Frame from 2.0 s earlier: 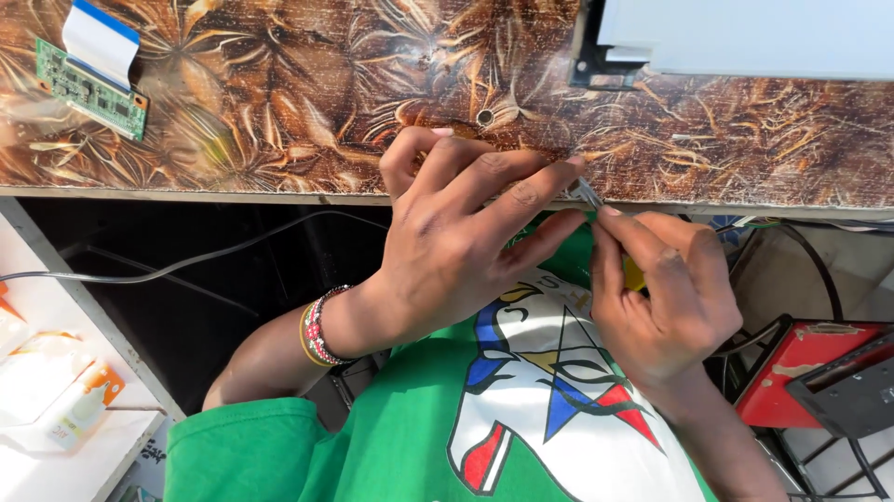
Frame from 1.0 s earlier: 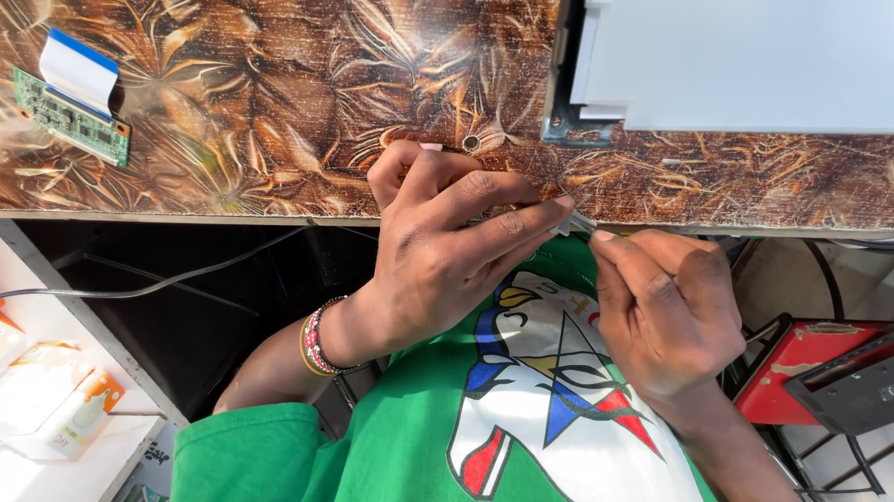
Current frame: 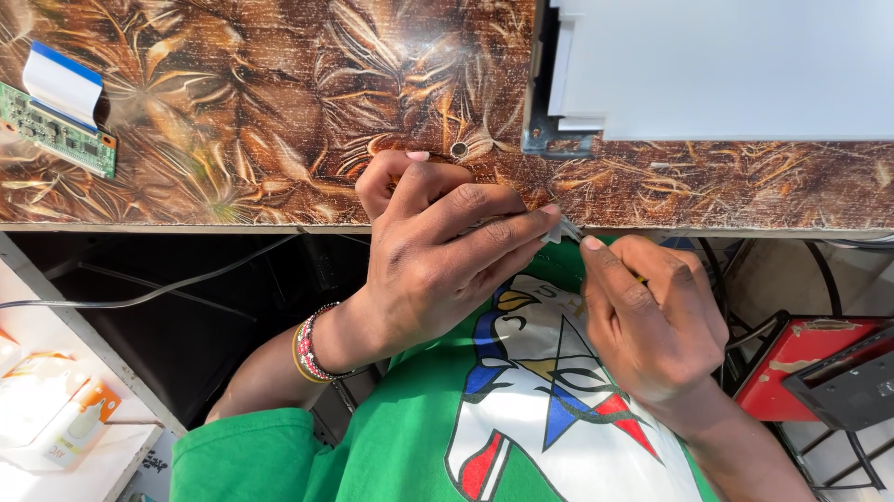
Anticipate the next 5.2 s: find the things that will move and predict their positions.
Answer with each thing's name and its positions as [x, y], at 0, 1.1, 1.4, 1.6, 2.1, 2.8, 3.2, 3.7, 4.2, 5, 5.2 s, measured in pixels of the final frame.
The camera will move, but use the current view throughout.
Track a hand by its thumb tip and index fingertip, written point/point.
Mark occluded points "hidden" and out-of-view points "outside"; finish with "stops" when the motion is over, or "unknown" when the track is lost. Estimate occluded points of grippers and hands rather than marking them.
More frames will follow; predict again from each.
grey plastic corner bracket: [560, 229] [570, 228] [566, 229] [565, 228] [563, 229] [560, 245] [531, 232] stops
thin metal cutter blade: [576, 237] [595, 246] [583, 238] [578, 236] [578, 237] [570, 260] [565, 274] [554, 243] [562, 245] [546, 231] [544, 228]
thin white plastic sliver: hidden hidden hidden hidden hidden [590, 225] [595, 220] [638, 186] stops
left hand: [550, 225]/[549, 219] [551, 225]/[557, 217] [551, 227]/[557, 217] [551, 226]/[556, 216] [548, 226]/[554, 218] [537, 238]/[551, 225] [508, 221]/[525, 213] stops
right hand: [597, 254]/[594, 243] [609, 275]/[620, 263] [601, 261]/[600, 246] [596, 261]/[595, 248] [602, 257]/[595, 244] [668, 225]/[674, 202] [587, 288]/[590, 272] [570, 254]/[571, 252] [581, 249]/[576, 256] [560, 238]/[550, 238] [550, 247]/[550, 237]

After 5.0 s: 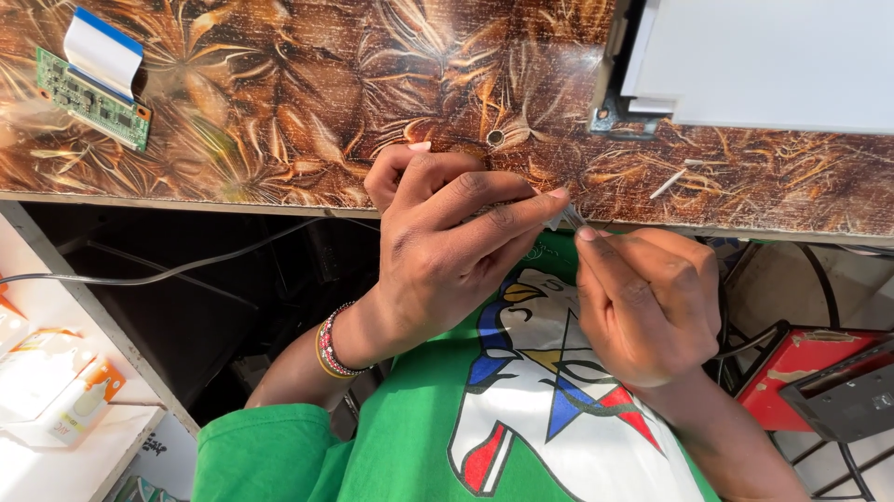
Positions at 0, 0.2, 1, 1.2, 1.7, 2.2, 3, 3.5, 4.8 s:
grey plastic corner bracket: [566, 216] [565, 216] [567, 217] [568, 217] [563, 217] [557, 209] [519, 200] [522, 195] [530, 198]
thin metal cutter blade: [578, 223] [578, 220] [578, 224] [591, 237] [590, 235] [561, 229] [574, 223] [550, 209] [562, 218]
left hand: [544, 206]/[560, 197] [544, 206]/[561, 199] [542, 206]/[561, 198] [542, 206]/[560, 198] [536, 204]/[558, 194] [549, 219]/[554, 182] [512, 195]/[510, 171] [521, 199]/[501, 184] [523, 195]/[513, 186]
right hand: [591, 230]/[584, 229] [581, 239]/[583, 228] [591, 238]/[586, 233] [623, 253]/[613, 253] [602, 251]/[616, 242] [586, 245]/[582, 245] [584, 241]/[602, 225] [559, 226]/[565, 217] [570, 234]/[572, 225]

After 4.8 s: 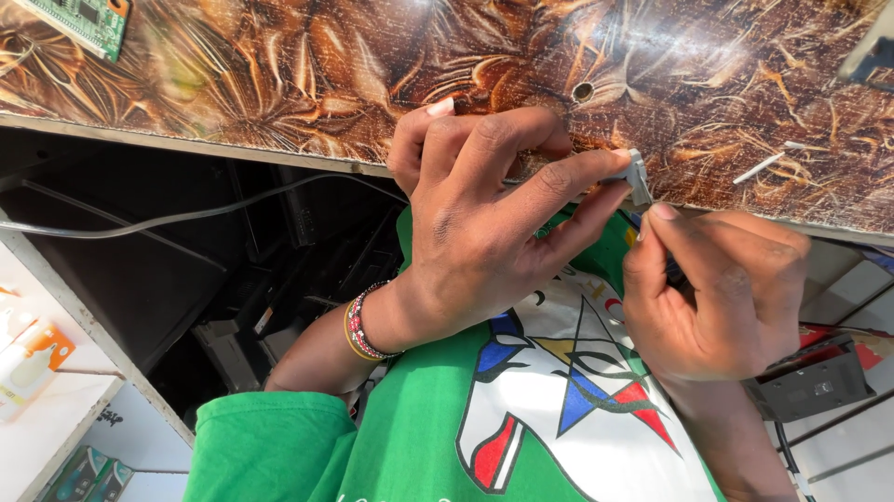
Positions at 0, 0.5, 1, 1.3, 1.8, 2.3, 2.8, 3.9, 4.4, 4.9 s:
right hand: [654, 218]/[663, 209] [656, 219]/[665, 213] [659, 208]/[662, 205] [660, 206]/[663, 201] [657, 199]/[652, 196] [656, 207]/[656, 203] [656, 210]/[658, 203] [656, 220]/[656, 209] [658, 215]/[659, 205] [655, 203]/[666, 194]

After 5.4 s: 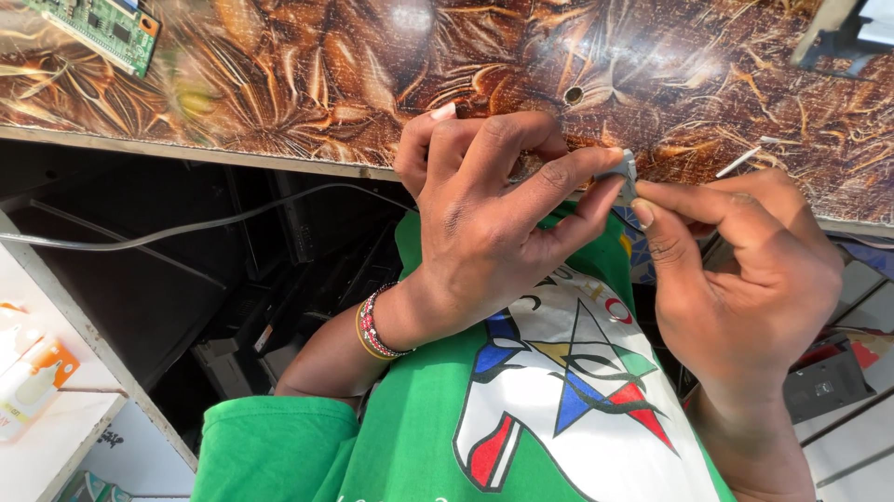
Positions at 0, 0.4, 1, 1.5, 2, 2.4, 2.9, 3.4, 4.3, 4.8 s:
right hand: [641, 193]/[657, 182] [658, 204]/[669, 198] [649, 206]/[652, 196] [648, 203]/[651, 198] [645, 207]/[648, 201] [647, 204]/[649, 198] [644, 205]/[648, 202] [645, 199]/[646, 191] [651, 197]/[659, 196] [652, 207]/[649, 199]

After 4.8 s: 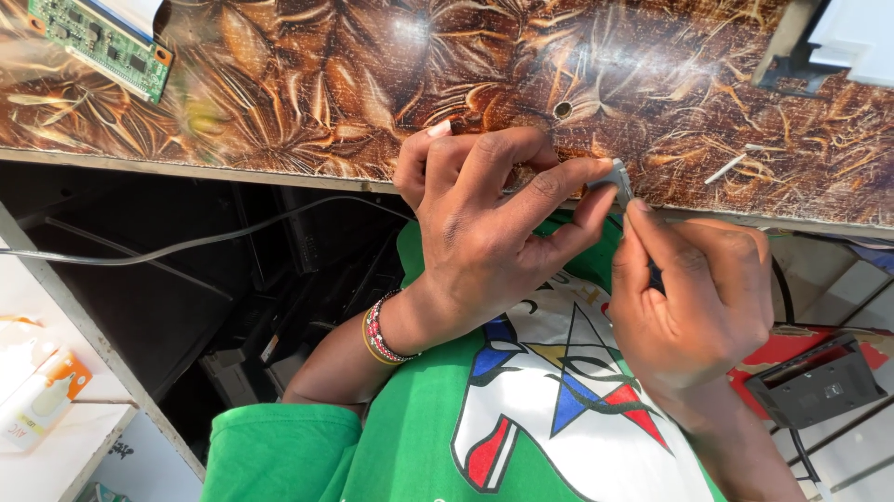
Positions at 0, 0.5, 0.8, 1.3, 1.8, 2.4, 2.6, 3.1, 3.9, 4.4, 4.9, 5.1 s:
grey plastic corner bracket: [619, 177] [619, 180] [621, 183] [621, 190] [649, 226] [735, 442] outside outside [643, 402] [640, 210] [627, 206] [630, 193]
thin metal cutter blade: hidden hidden [637, 206] [649, 213] [704, 311] [812, 501] outside outside outside [876, 233] stops
left hand: [611, 172]/[604, 163] [607, 175]/[605, 168] [609, 173]/[606, 168] [614, 185]/[608, 174] [634, 240]/[637, 249] [698, 434]/[728, 435] outside outside [628, 410]/[655, 387] [630, 221]/[651, 184] [616, 217]/[649, 187] [619, 208]/[646, 180]
right hand: [641, 213]/[638, 206] [645, 213]/[644, 203] [647, 192]/[656, 181] [669, 208]/[672, 201] [768, 255]/[762, 237] [757, 431]/[770, 354] outside/[809, 488] outside outside [832, 332]/[775, 304] [607, 261]/[597, 254] [601, 286]/[588, 271]

